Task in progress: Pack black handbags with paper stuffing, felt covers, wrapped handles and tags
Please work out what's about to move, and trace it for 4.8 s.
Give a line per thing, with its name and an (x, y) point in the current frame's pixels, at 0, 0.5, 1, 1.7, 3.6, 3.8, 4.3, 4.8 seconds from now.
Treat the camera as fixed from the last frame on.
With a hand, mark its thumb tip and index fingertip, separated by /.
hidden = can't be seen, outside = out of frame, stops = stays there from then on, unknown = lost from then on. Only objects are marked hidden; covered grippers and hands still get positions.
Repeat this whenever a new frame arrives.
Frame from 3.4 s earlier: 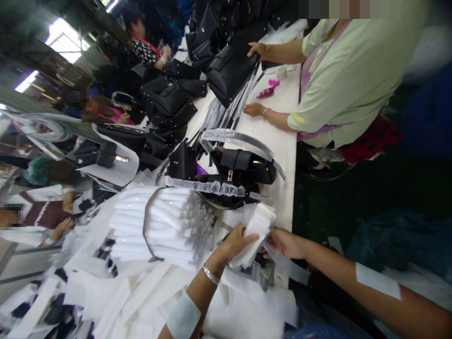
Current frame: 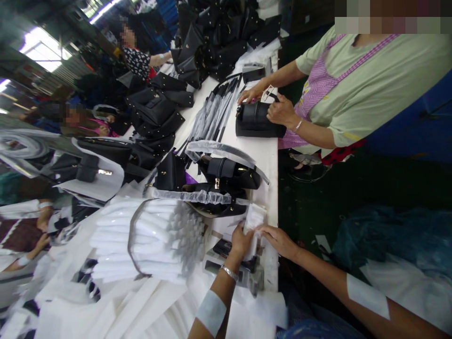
bunch of white wrapping sleeves: (253, 229) (253, 220) (248, 236) (251, 232) (252, 214) (248, 236) stops
right hand: (260, 232)/(258, 237) (247, 223)/(250, 231) (246, 216)/(245, 223) (247, 228)/(245, 231) (242, 227)/(247, 230) (247, 226)/(248, 230) (254, 232)/(252, 234) (246, 223)/(248, 229)

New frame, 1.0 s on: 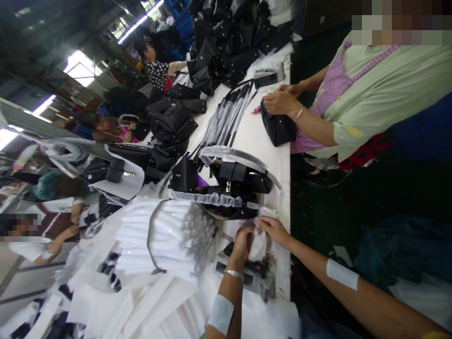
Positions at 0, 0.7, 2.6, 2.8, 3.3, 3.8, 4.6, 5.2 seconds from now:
bunch of white wrapping sleeves: (259, 240) (262, 236) (264, 218) (258, 240) (257, 238) (261, 239) (261, 240) (265, 242)
right hand: (257, 220)/(256, 227) (258, 232)/(256, 235) (253, 231)/(258, 234) (258, 231)/(259, 234) (266, 237)/(263, 239) (257, 227)/(259, 233) (260, 226)/(259, 233) (262, 229)/(261, 234)

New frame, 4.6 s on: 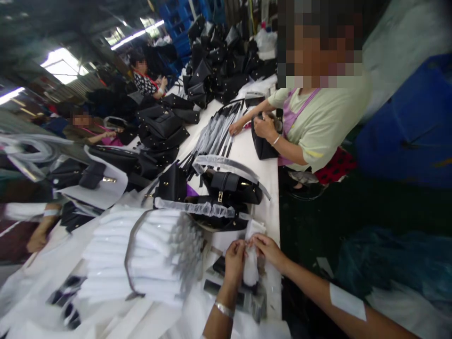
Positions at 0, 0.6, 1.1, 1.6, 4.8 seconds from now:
bunch of white wrapping sleeves: (252, 254) (256, 256) (263, 257) (260, 256) (258, 237)
left hand: (244, 241)/(247, 247) (249, 246)/(249, 246) (258, 251)/(256, 250) (262, 252)/(258, 249) unknown
right hand: (251, 239)/(250, 246) (254, 242)/(252, 247) (267, 239)/(260, 237) (258, 255)/(253, 258) (258, 256)/(261, 255)

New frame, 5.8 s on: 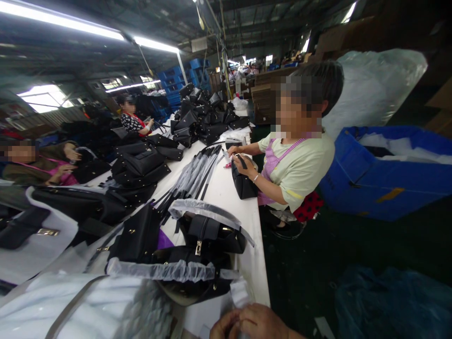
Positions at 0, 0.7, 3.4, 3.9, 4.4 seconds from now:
bunch of white wrapping sleeves: (242, 297) outside (229, 200) hidden hidden
left hand: (243, 313)/(243, 312) (242, 317)/(241, 315) outside outside unknown
right hand: (242, 331)/(240, 329) (244, 320)/(247, 330) outside unknown

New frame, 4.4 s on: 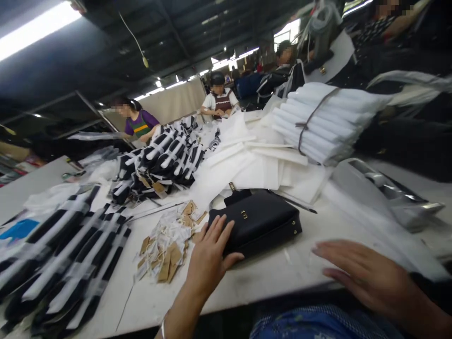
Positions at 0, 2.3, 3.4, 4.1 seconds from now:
black handbag with gold clasp: (254, 224) (249, 235) (263, 232) (253, 233)
white felt cover sheet: hidden hidden (225, 176) (250, 229)
left hand: (238, 253)/(233, 223) (245, 257)/(265, 247) (260, 253)/(263, 240) (257, 258)/(260, 241)
right hand: (330, 271)/(315, 255) (250, 233)/(259, 236) (224, 184)/(219, 184) (271, 250)/(247, 240)

